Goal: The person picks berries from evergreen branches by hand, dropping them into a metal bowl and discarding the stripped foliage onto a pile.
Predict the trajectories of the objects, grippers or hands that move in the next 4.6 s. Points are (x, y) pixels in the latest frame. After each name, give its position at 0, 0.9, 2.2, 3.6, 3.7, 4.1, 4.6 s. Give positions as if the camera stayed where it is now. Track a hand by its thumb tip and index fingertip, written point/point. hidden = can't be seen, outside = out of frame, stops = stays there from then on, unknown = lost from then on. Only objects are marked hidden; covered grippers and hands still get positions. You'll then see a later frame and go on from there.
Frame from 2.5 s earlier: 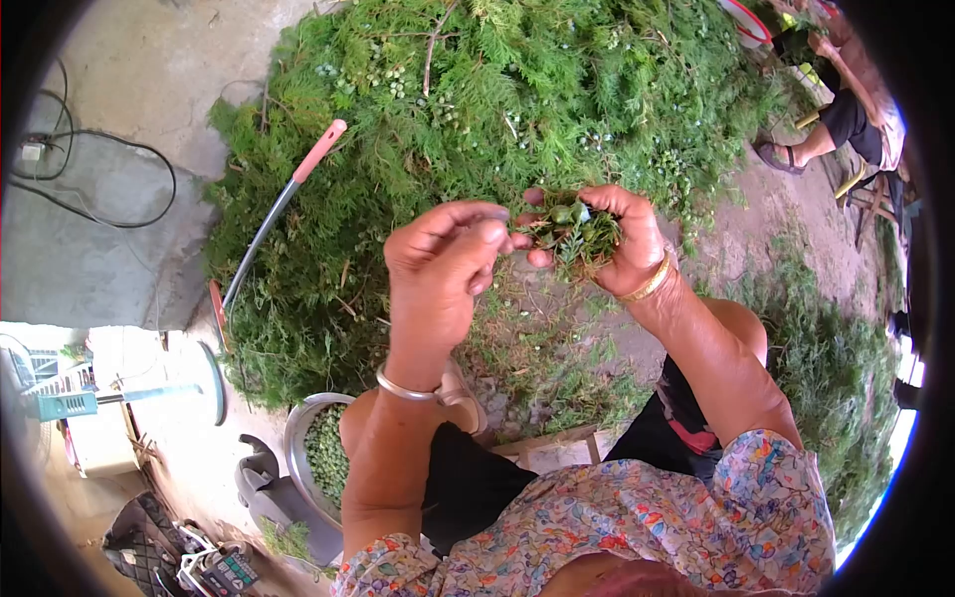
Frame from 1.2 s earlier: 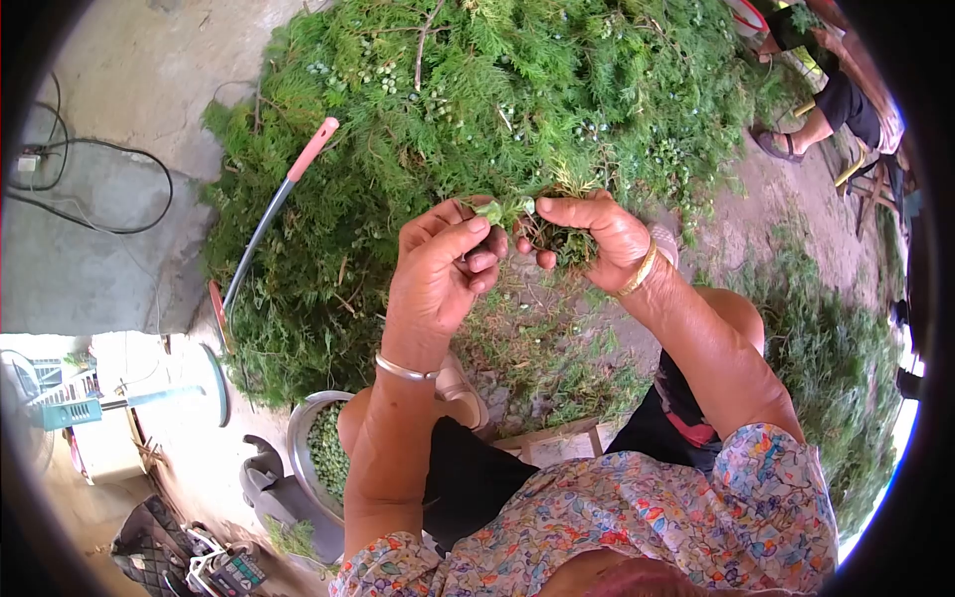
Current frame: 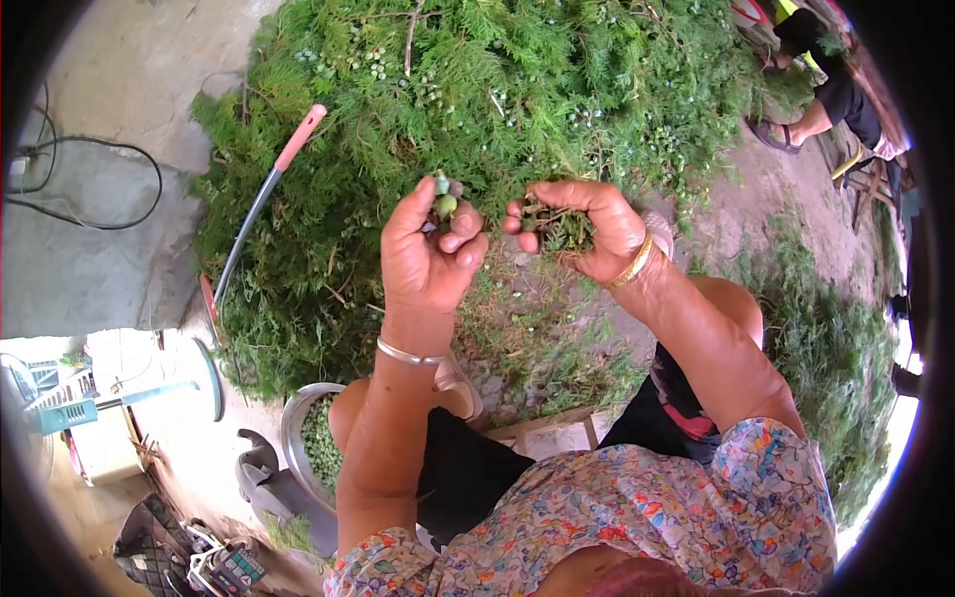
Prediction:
handful of green berries: (443, 203) hidden hidden hidden hidden hidden (475, 253)
left hand: (425, 182)/(448, 194) (509, 238)/(508, 219) (501, 214)/(497, 194) (540, 237)/(533, 208) (537, 234)/(533, 210) (529, 233)/(526, 209) (491, 203)/(492, 216)
right hand: (538, 189)/(523, 201) (547, 173)/(537, 181) (557, 167)/(540, 171) (544, 174)/(522, 186) (543, 176)/(520, 188) (556, 167)/(531, 180) (525, 195)/(514, 203)

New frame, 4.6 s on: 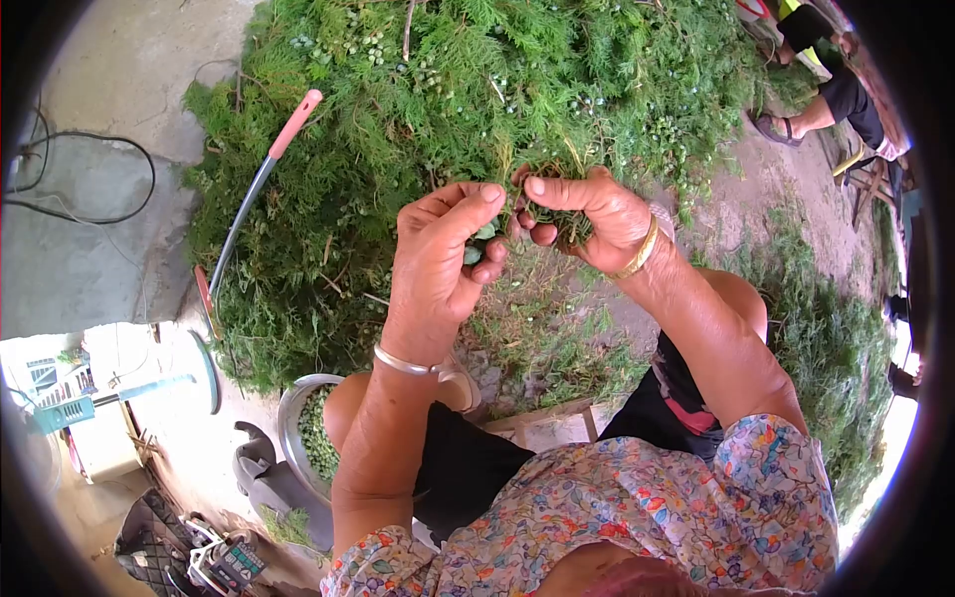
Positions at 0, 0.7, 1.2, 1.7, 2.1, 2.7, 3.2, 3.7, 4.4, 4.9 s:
handful of evergreen sprigs: (563, 216) (565, 225) (560, 236) (567, 192) (565, 204) (558, 210) (562, 199) (557, 212) (555, 203) (544, 209)
handful of green berries: (479, 242) (473, 240) (469, 239) (442, 214) hidden hidden hidden hidden hidden (481, 223)
left hand: (496, 189)/(496, 203) (521, 217)/(519, 221) (482, 194)/(484, 193) (434, 177)/(447, 179) (530, 206)/(526, 205) (513, 213)/(511, 198) (523, 229)/(524, 213) (526, 209)/(519, 194) (526, 230)/(521, 208) (503, 229)/(495, 214)
right hand: (532, 181)/(519, 189) (529, 188)/(523, 202) (521, 201)/(516, 211) (567, 146)/(550, 159) (559, 154)/(544, 167) (551, 155)/(538, 174) (564, 143)/(541, 158) (550, 159)/(522, 174) stops

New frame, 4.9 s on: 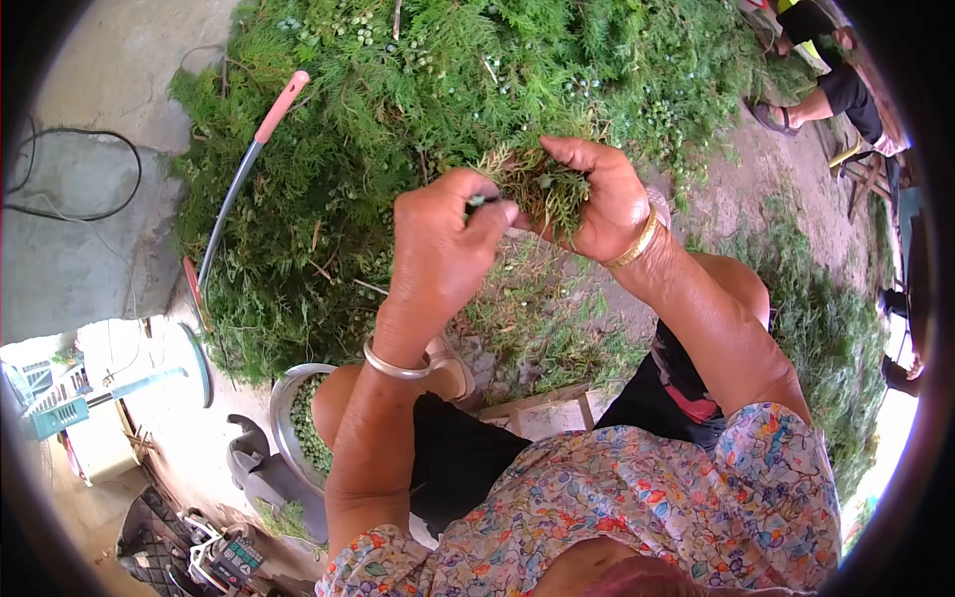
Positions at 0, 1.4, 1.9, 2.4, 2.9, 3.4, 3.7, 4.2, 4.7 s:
handful of evergreen sprigs: (543, 188) (558, 212) (563, 222) (584, 228) hidden hidden hidden hidden hidden
handful of green berries: (476, 203) (489, 216) (484, 230) (363, 234) (272, 414) hidden hidden hidden hidden
left hand: (500, 209)/(491, 194) (492, 169)/(512, 173) (498, 183)/(497, 184) (368, 188)/(373, 184) (257, 392)/(262, 393) (295, 451)/(294, 441) (292, 351)/(278, 321) (486, 249)/(481, 220) (500, 246)/(495, 227)
right hand: (552, 135)/(520, 151) (524, 170)/(510, 178) (513, 186)/(518, 198) (537, 205)/(553, 211) (614, 345)/(595, 289) (628, 320)/(621, 262) (643, 284)/(625, 233) (636, 294)/(614, 240) (636, 302)/(612, 244)

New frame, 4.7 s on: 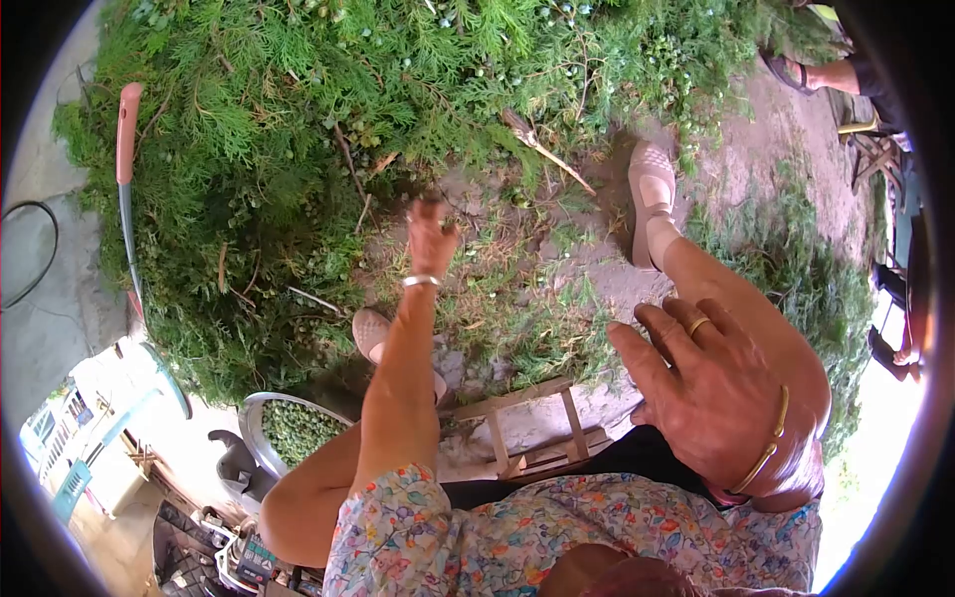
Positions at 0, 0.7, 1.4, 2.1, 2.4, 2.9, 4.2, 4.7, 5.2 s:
handful of evergreen sprigs with berries: hidden hidden hidden hidden hidden hidden (749, 313) (738, 331) (740, 343)
left hand: (457, 227)/(449, 204) (493, 217)/(497, 197) (425, 189)/(419, 170) (490, 276)/(485, 250) (491, 304)/(495, 281) (476, 277)/(476, 268) (459, 276)/(460, 277) (471, 308)/(467, 299) (464, 307)/(462, 305)
right hand: (652, 410)/(630, 328) (651, 409)/(622, 344) (646, 407)/(625, 347) (641, 403)/(612, 350) (641, 401)/(610, 350) (608, 393)/(613, 315) (780, 224)/(719, 246) (768, 235)/(704, 261) (768, 254)/(705, 287)

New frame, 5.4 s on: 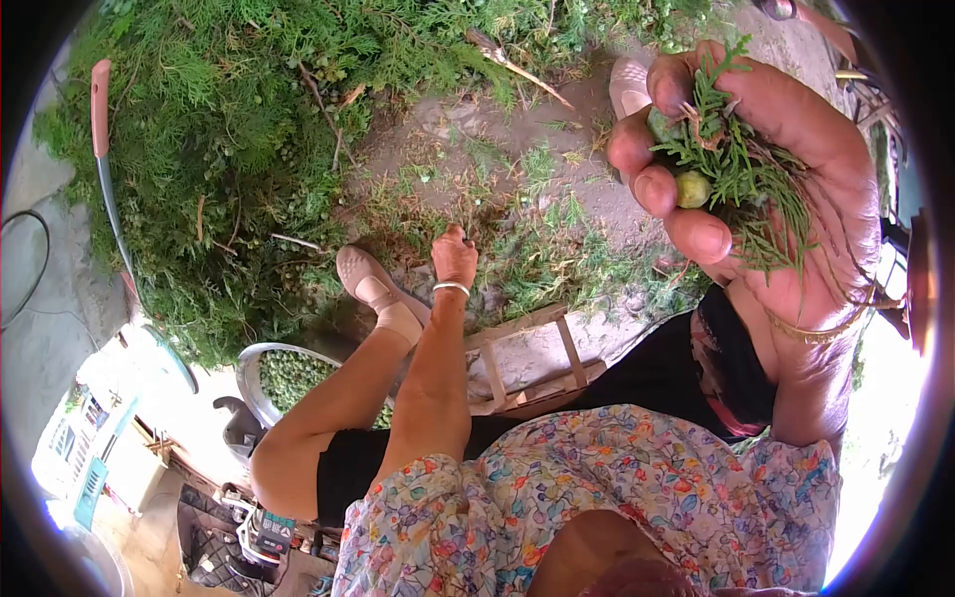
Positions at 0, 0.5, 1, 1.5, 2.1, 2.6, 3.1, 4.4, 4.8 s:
handful of evergreen sprigs with berries: (731, 167) (741, 160) (754, 170) (756, 157) (759, 158) (752, 168) (753, 169) (522, 257) (582, 205)
left hand: (464, 239)/(460, 235) (427, 175)/(420, 176) (468, 191)/(471, 192) (524, 195)/(520, 189) (467, 199)/(466, 195) (487, 205)/(478, 191) (464, 189)/(463, 190) (176, 326)/(184, 301) (241, 422)/(227, 408)
right hand: (743, 55)/(676, 90) (725, 67)/(685, 102) (734, 67)/(694, 108) (768, 63)/(718, 100) (761, 31)/(723, 90) (759, 68)/(709, 109) (737, 26)/(707, 92) (383, 203)/(398, 205) (475, 126)/(463, 161)

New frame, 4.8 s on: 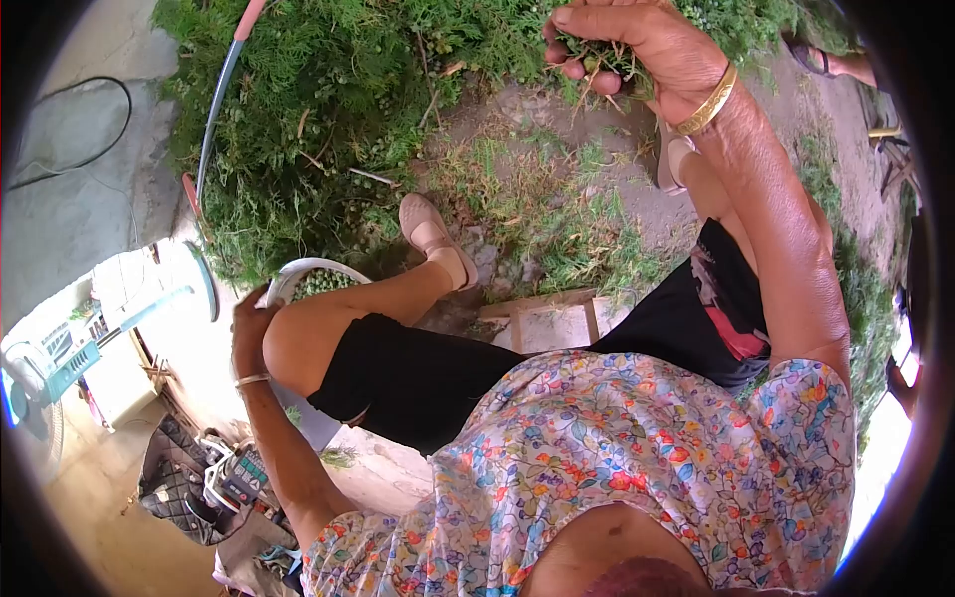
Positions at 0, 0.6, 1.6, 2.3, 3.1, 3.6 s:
handful of evergreen sprigs with berries: (603, 60) (730, 26) (739, 64) (756, 73) (765, 77) (778, 79)
left hand: (271, 303)/(262, 290) (475, 215)/(475, 210) (306, 261)/(304, 247) (566, 219)/(529, 199) (630, 259)/(614, 225) (651, 269)/(630, 253)
right hand: (559, 16)/(552, 35) outside (725, 7)/(686, 9) (733, 20)/(720, 37) (750, 26)/(731, 43) (752, 34)/(727, 40)

